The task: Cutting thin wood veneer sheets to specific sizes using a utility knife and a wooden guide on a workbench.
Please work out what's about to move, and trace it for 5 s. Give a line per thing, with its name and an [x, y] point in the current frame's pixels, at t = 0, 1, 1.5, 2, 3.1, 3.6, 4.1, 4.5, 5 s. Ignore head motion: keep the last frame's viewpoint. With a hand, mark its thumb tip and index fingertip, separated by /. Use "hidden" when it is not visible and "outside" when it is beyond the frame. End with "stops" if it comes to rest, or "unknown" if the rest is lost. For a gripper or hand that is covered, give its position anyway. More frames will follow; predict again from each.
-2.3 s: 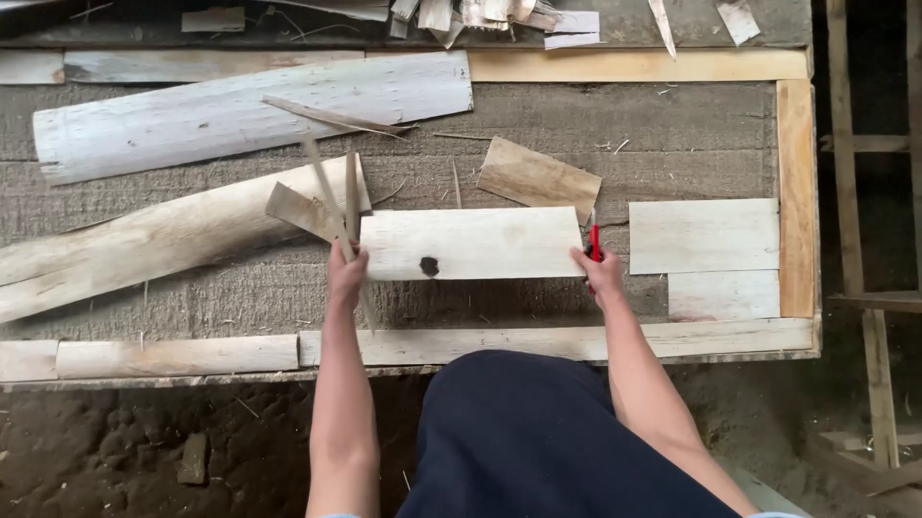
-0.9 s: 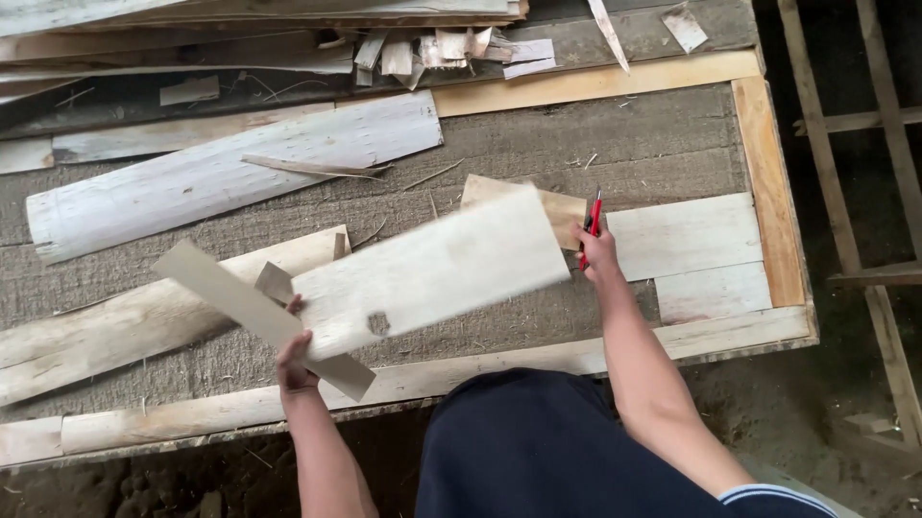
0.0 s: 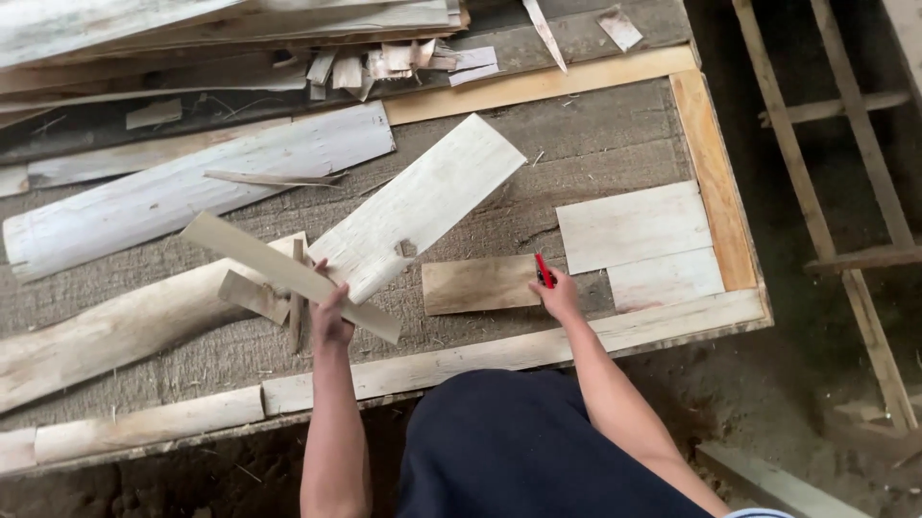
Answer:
red utility knife: [545, 272] [534, 268] [530, 258] [510, 254] [475, 263] [477, 263] [477, 265] [478, 264] [454, 230]
flat wooden guide strip: [291, 276] [305, 274] [331, 244] [371, 230] [399, 230] [401, 227] stops
pale rectangular veneer sheet: [415, 210] [426, 214] [438, 211] stops
brown rectangular veneer piece: [481, 285] [470, 295] [465, 294] stops
left hand: [347, 285]/[323, 263] [361, 284]/[340, 266] [359, 260]/[347, 242] [392, 234]/[372, 233] [406, 247]/[390, 217] [409, 247]/[400, 217] [410, 248]/[394, 218] [410, 248]/[397, 221] [408, 250]/[411, 220]
right hand: [525, 282]/[538, 269] [523, 281]/[524, 268] [519, 271]/[521, 262] [495, 268]/[502, 262] [464, 279]/[466, 273] [466, 281]/[467, 274] [466, 281]/[470, 272] [468, 281]/[469, 273] [448, 247]/[452, 253]

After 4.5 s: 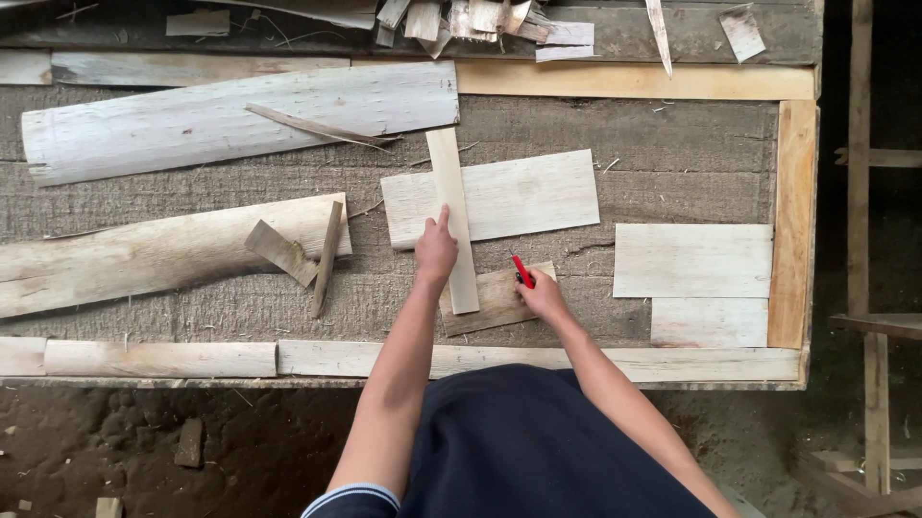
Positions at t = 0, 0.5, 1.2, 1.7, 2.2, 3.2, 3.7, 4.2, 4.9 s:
red utility knife: [523, 272] [507, 233] [490, 234] [488, 227] [470, 189] [477, 259] [470, 193] [464, 182] [465, 219]
right hand: [509, 289]/[510, 279] [497, 251]/[499, 256] [470, 262]/[478, 258] [467, 246]/[482, 247] [465, 200]/[474, 203] [469, 273]/[481, 276] [465, 207]/[475, 205] [459, 195]/[469, 192] [459, 234]/[470, 229]

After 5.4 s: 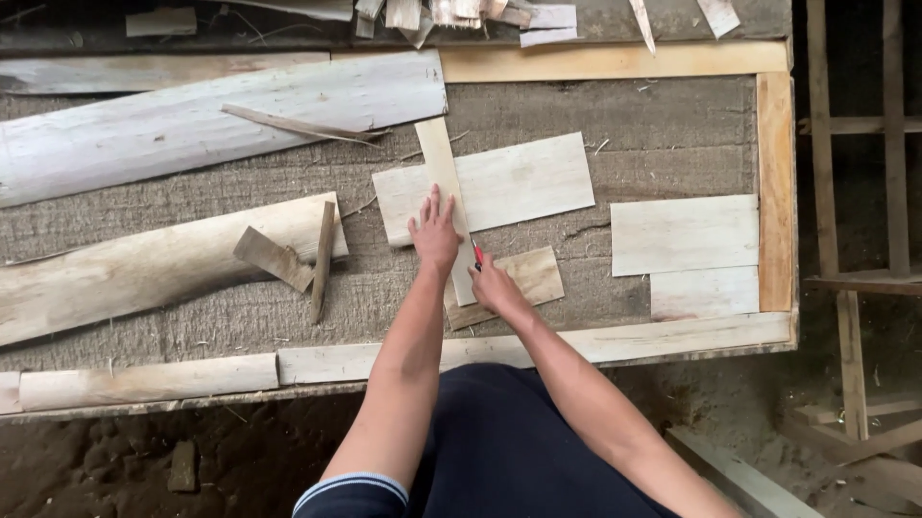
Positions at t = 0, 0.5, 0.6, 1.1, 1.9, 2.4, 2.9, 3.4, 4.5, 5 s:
red utility knife: [478, 255] [475, 201] [470, 190] [459, 170] [458, 166] [466, 203] [478, 243] [490, 241] [521, 245] [500, 276]
flat wooden guide strip: [448, 211] [452, 214] [454, 214] [455, 216] [456, 216] [454, 215] [455, 212] [451, 216] [342, 190] [342, 190]
left hand: [461, 240]/[451, 198] [462, 243]/[452, 199] [464, 245]/[453, 200] [463, 243]/[453, 201] [463, 240]/[455, 201] [461, 229]/[455, 199] [464, 242]/[454, 197] [463, 241]/[455, 202] [429, 199]/[410, 161] [448, 202]/[431, 180]
right hand: [467, 270]/[478, 268] [471, 216]/[481, 217] [468, 202]/[477, 205] [458, 187]/[466, 191] [455, 184]/[465, 188] [459, 220]/[472, 220] [475, 255]/[487, 249] [479, 261]/[488, 257] [517, 265]/[519, 248] [505, 295]/[505, 273]

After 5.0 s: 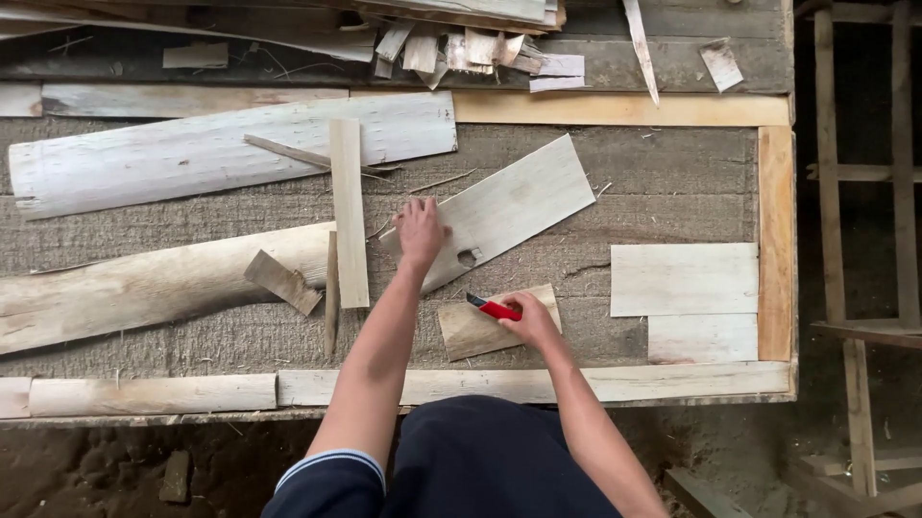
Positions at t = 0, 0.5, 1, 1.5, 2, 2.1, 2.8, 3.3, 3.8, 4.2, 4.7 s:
red utility knife: [496, 308] [558, 364] stops
pale rectangular veneer sheet: [490, 213] [531, 296] [551, 335] [565, 340] [554, 336] [558, 331] [584, 309] [621, 307] [575, 293] [504, 345] [498, 348]
squarish veneer offcut with knot notch: hidden hidden hidden hidden [455, 341] [457, 335] [504, 327] [474, 299] [522, 198] [507, 247] [508, 252]
left hand: [450, 231]/[434, 211] [487, 237]/[467, 254] [506, 265]/[500, 295] [522, 289]/[503, 307] [494, 291]/[478, 301] [489, 290]/[478, 298] [478, 259]/[490, 289] [453, 255]/[438, 276] [541, 265]/[545, 255] [531, 274]/[528, 263] [546, 291]/[541, 289]
right hand: [500, 326]/[501, 305] [542, 237]/[545, 225] [552, 260]/[556, 289] [564, 271]/[571, 298] [541, 285]/[548, 297] [542, 288]/[548, 300] [596, 248]/[590, 270] [633, 239]/[624, 262] [620, 233]/[595, 245] [625, 236]/[614, 249] [560, 253]/[571, 270]

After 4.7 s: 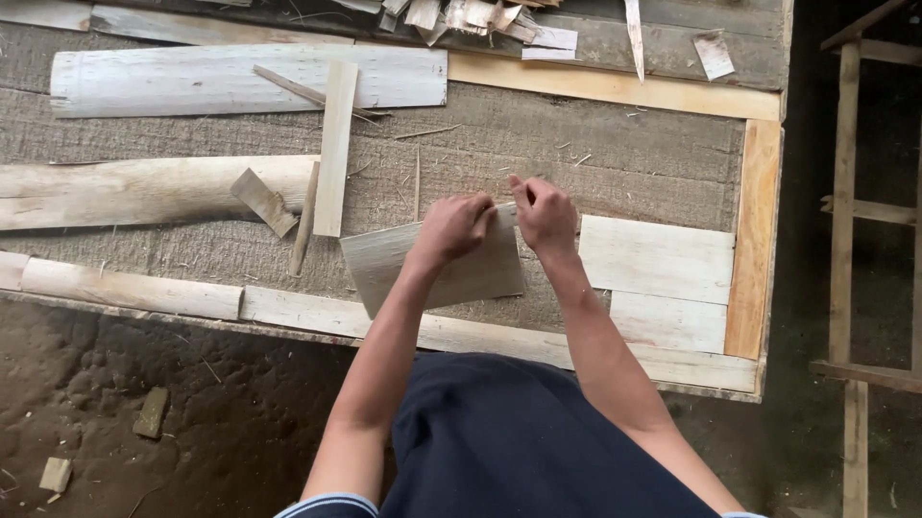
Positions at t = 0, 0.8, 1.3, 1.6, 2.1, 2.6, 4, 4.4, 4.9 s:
pale rectangular veneer sheet: [436, 259] [452, 261] [435, 275] [428, 280] [437, 261] [414, 262] [409, 267] [407, 281] [453, 264]
squarish veneer offcut with knot notch: [461, 173] [459, 176] [572, 246] [570, 249] [517, 231] hidden hidden [558, 267] [522, 264]
left hand: [493, 215]/[490, 216] [502, 190]/[483, 213] [498, 219]/[491, 227] [494, 224]/[490, 233] [492, 220]/[493, 222] [486, 228]/[487, 230] [486, 230]/[487, 239] [482, 234]/[477, 238] [496, 222]/[498, 230]
right hand: [509, 179]/[522, 203] [512, 177]/[516, 218] [503, 196]/[519, 223] [498, 205]/[511, 230] [502, 217]/[506, 232] [495, 227]/[499, 240] [494, 231]/[507, 249] [490, 241]/[503, 257] [507, 218]/[495, 230]

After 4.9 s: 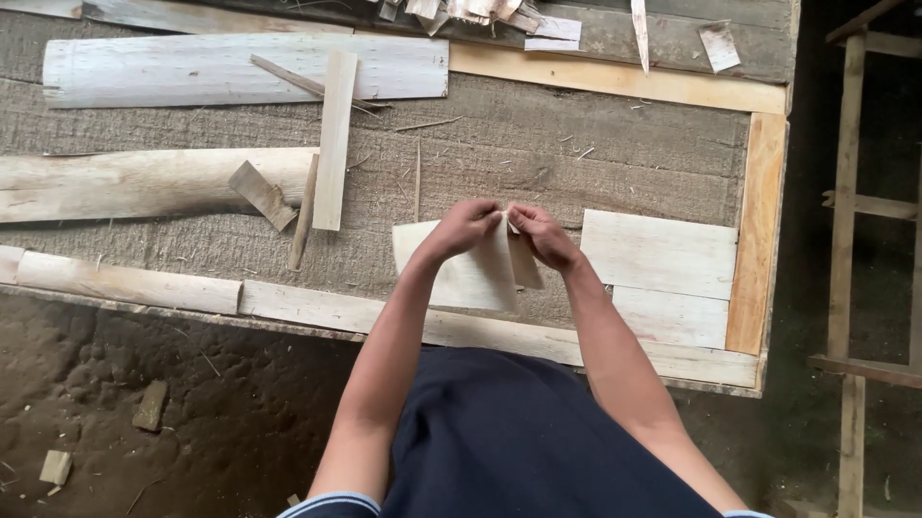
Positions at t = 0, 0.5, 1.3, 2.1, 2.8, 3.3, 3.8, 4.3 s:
red utility knife: [498, 277] [498, 277] [480, 227] [429, 187] [427, 186] [427, 190] [431, 199] [476, 220]
pale rectangular veneer sheet: [455, 259] [426, 250] [387, 246] stops
squarish veneer offcut with knot notch: [524, 259] [551, 145] [471, 148] stops
left hand: [499, 216]/[501, 225] [475, 198]/[481, 193] [428, 190]/[425, 185] [433, 228]/[416, 192] [433, 228]/[416, 192] [433, 228]/[416, 192] [431, 227]/[413, 192] [431, 226]/[408, 188]
right hand: [510, 212]/[498, 225] [502, 180]/[509, 173] [495, 238]/[504, 253] [441, 211]/[443, 212] [438, 209]/[442, 210] [438, 213]/[441, 211] [445, 223]/[448, 220] [469, 229]/[478, 240]

